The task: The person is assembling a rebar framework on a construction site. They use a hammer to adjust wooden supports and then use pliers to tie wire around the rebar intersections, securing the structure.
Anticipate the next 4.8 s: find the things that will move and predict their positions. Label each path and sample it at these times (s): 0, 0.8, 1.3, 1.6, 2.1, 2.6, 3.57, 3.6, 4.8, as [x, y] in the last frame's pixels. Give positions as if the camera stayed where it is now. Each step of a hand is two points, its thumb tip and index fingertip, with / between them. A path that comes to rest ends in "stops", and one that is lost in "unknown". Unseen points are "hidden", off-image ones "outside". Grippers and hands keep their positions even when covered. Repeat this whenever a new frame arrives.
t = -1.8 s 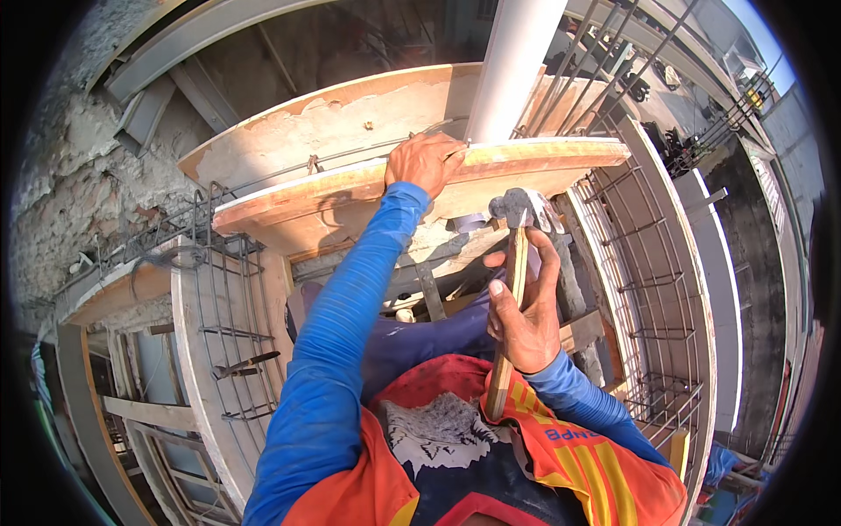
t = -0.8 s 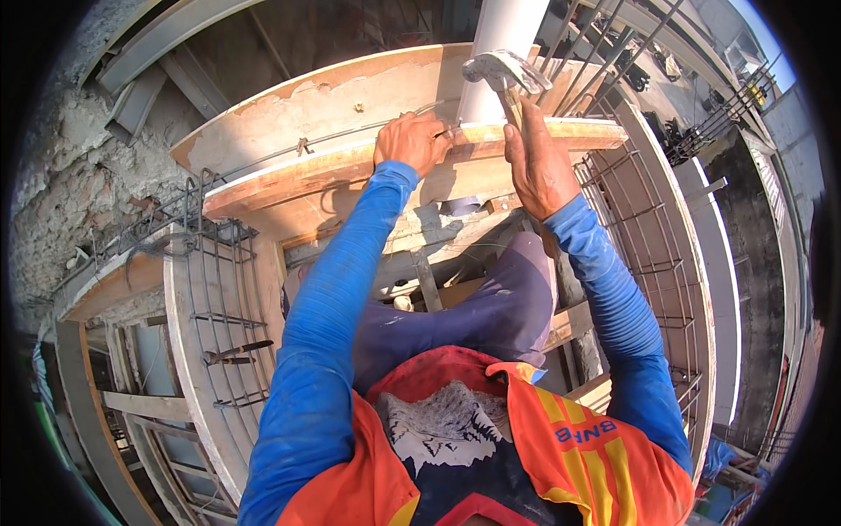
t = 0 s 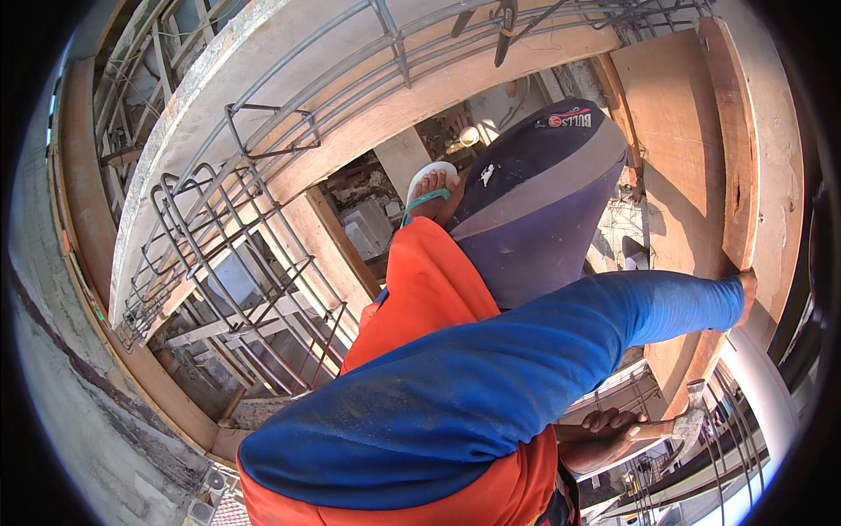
claw hammer with wooden handle: [644, 430] [655, 426] [667, 401] [682, 399] [713, 395] [712, 389] [706, 516] [701, 522] [727, 383]
left hand: [726, 315]/[730, 308] [742, 307]/[747, 294] [739, 308]/[745, 300] [737, 307]/[743, 300] [710, 302]/[727, 280] [708, 304]/[727, 284] [709, 296]/[735, 273] [708, 296]/[734, 273] [710, 302]/[734, 282]
right hand: [645, 430]/[642, 404] [631, 436]/[639, 412] [650, 412]/[649, 388] [672, 401]/[669, 385] [694, 403]/[695, 393] [688, 410]/[703, 411] [711, 483]/[719, 472] [709, 490]/[718, 477] [715, 369]/[720, 369]

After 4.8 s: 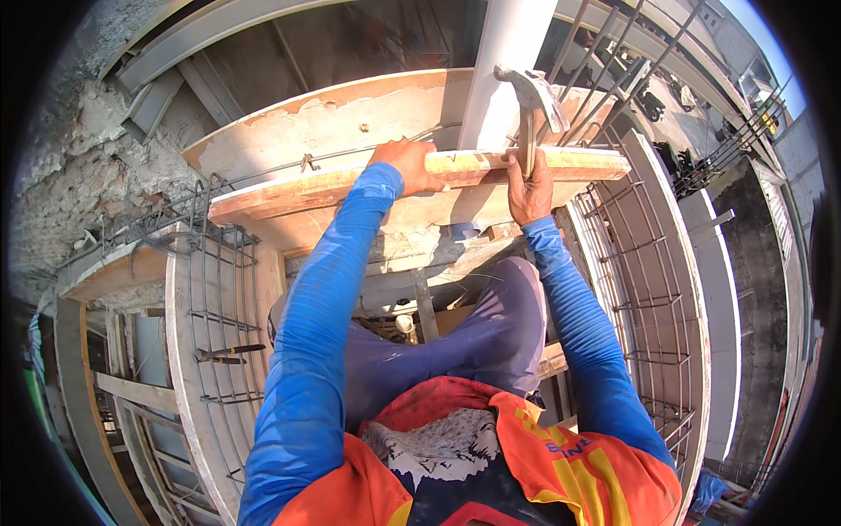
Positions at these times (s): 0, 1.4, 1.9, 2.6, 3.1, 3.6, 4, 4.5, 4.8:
claw hammer with wooden handle: [528, 131] [514, 143] [537, 137] [562, 126] [576, 124] [575, 117] [580, 125] [545, 133] [538, 137]
steel nail: hidden hidden hidden hidden hidden hidden [230, 382] [195, 368] [174, 361]
left hand: [439, 189]/[430, 153] [426, 94]/[417, 68] [133, 313]/[133, 307] [226, 376]/[228, 375] [246, 371]/[249, 368] [245, 371]/[247, 369] [231, 377]/[229, 381] [203, 364]/[201, 369] [179, 355]/[178, 363]
right hand: [512, 160]/[515, 149] [490, 167]/[498, 149] [520, 154]/[540, 132] [551, 134]/[558, 127] [556, 137]/[572, 124] [554, 127]/[576, 119] [562, 131]/[579, 121] [531, 159]/[541, 150] [520, 159]/[530, 153]

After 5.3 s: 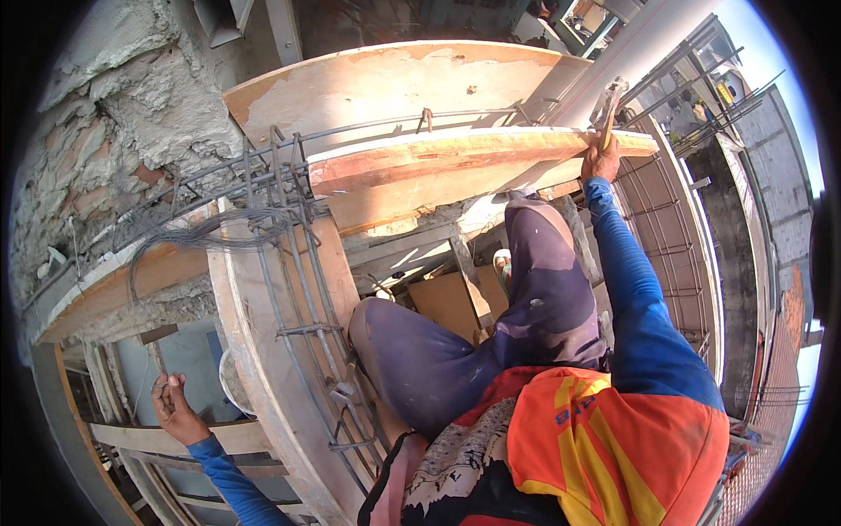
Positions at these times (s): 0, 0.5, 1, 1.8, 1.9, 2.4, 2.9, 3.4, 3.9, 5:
claw hammer with wooden handle: [608, 125] [609, 123] [600, 133] [616, 127] [612, 115] [602, 54] [555, 14] [562, 23] [553, 31] [555, 26]
steel nail: [164, 383] [173, 353] [379, 103] hidden hidden hidden hidden hidden hidden hidden
left hand: [171, 381]/[164, 374] [185, 355]/[176, 338] [392, 109]/[394, 102] [545, 60]/[535, 59] [539, 58]/[530, 56] [544, 56]/[520, 51] [540, 57]/[516, 56] [544, 53]/[521, 48] [551, 53]/[529, 51] [553, 64]/[539, 56]
right hand: [596, 134]/[602, 132] [594, 135]/[600, 131] [590, 148]/[598, 139] [614, 149]/[613, 143] [611, 135]/[610, 136] [608, 67]/[602, 59] [584, 27]/[556, 13] [584, 42]/[554, 25] [581, 42]/[571, 37] [587, 43]/[576, 40]

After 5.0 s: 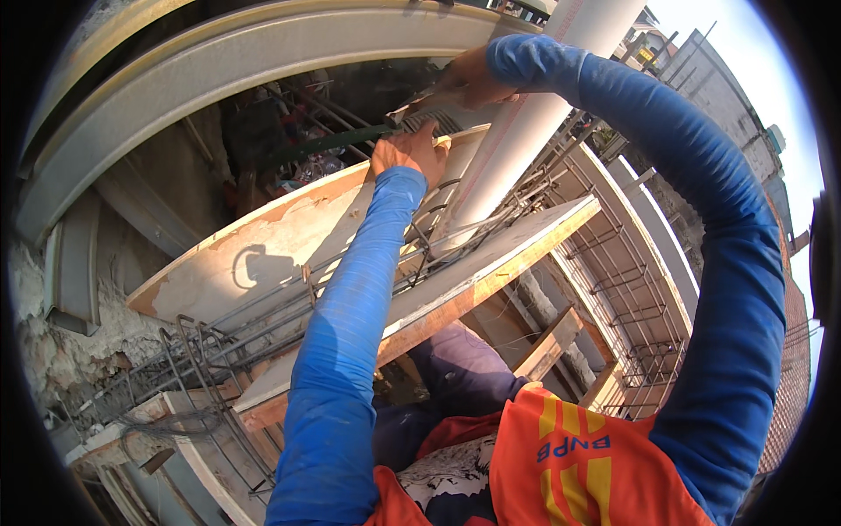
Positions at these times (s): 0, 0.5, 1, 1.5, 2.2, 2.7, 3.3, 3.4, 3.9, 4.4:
claw hammer with wooden handle: [436, 95] [428, 97] [428, 103] [436, 102] [430, 74] [436, 103] [431, 81] [437, 90] [454, 107] [446, 101]
left hand: [443, 144]/[428, 135] [437, 151]/[437, 136] [439, 152]/[437, 140] [441, 148]/[439, 137] [434, 146]/[433, 139] [433, 148]/[438, 138] [424, 150]/[424, 135] [407, 157]/[400, 141] [390, 165]/[384, 158] [390, 165]/[388, 161]
right hand: [478, 107]/[467, 102] [462, 93]/[454, 93] [464, 101]/[451, 97] [469, 105]/[447, 100] [462, 88]/[451, 82] [474, 107]/[454, 98] [465, 92]/[451, 82] [468, 92]/[457, 84] [485, 98]/[476, 99] [483, 97]/[470, 92]

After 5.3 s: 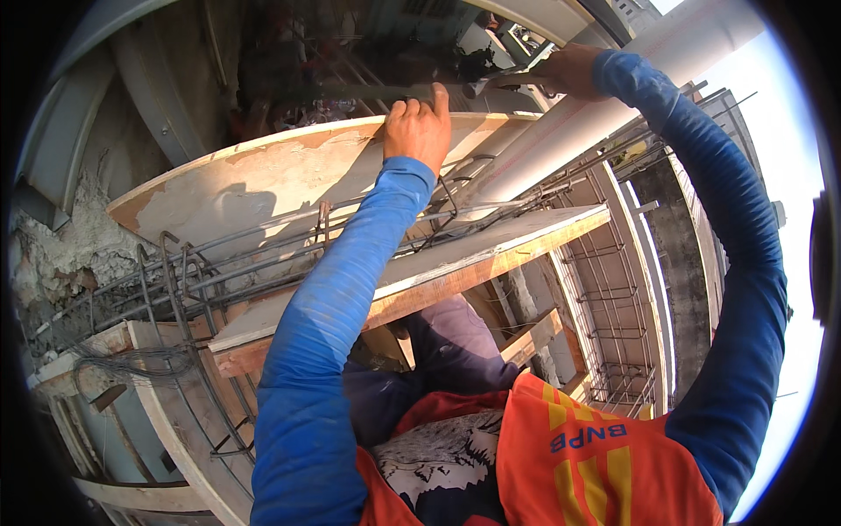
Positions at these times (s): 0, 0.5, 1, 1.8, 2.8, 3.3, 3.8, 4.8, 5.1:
claw hammer with wooden handle: [515, 80] [514, 92] [512, 45] [485, 71] [445, 52] [396, 54] [346, 49] [377, 77] [391, 89]
left hand: [430, 115]/[433, 88] [425, 117]/[447, 66] [425, 115]/[445, 63] [440, 128]/[432, 107] [450, 130]/[436, 117] [398, 40]/[388, 65] [355, 55]/[347, 66] [389, 97]/[393, 87] [398, 103]/[403, 92]
right hand: [547, 81]/[533, 71] [546, 87]/[528, 75] [539, 68]/[529, 56] [513, 93]/[514, 86] [467, 58]/[463, 45] [399, 77]/[406, 74] [416, 144]/[422, 105] [393, 156]/[396, 118] [380, 147]/[392, 122]

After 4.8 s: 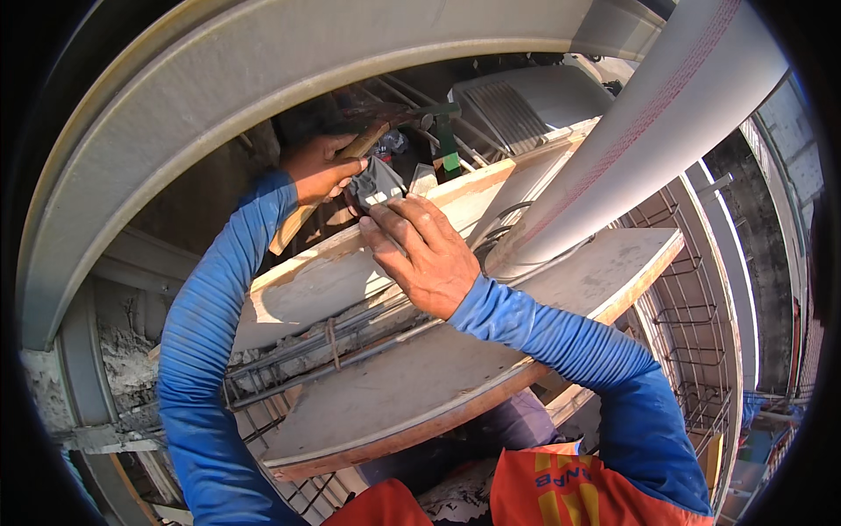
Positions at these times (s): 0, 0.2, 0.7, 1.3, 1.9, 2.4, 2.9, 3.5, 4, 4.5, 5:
claw hammer with wooden handle: [355, 149] [376, 158] [359, 146] [342, 139] [379, 164] [323, 134] [391, 172] [318, 122] [390, 170] [321, 118] [387, 202]
left hand: [374, 173]/[381, 149] [386, 177]/[396, 152] [376, 166]/[387, 157] [359, 155]/[371, 137] [382, 174]/[394, 148] [348, 150]/[351, 120] [386, 186]/[404, 149] [347, 144]/[350, 116] [382, 176]/[397, 140] [343, 124]/[343, 107] [383, 267]/[355, 220]
right hand: [385, 263]/[371, 223] [369, 253]/[371, 224] [355, 243]/[379, 218] [356, 243]/[376, 221] [360, 245]/[377, 225] [355, 242]/[374, 222] [361, 241]/[379, 219] [359, 242]/[375, 223] [365, 239]/[378, 215] [368, 232]/[372, 211] [391, 226]/[387, 198]

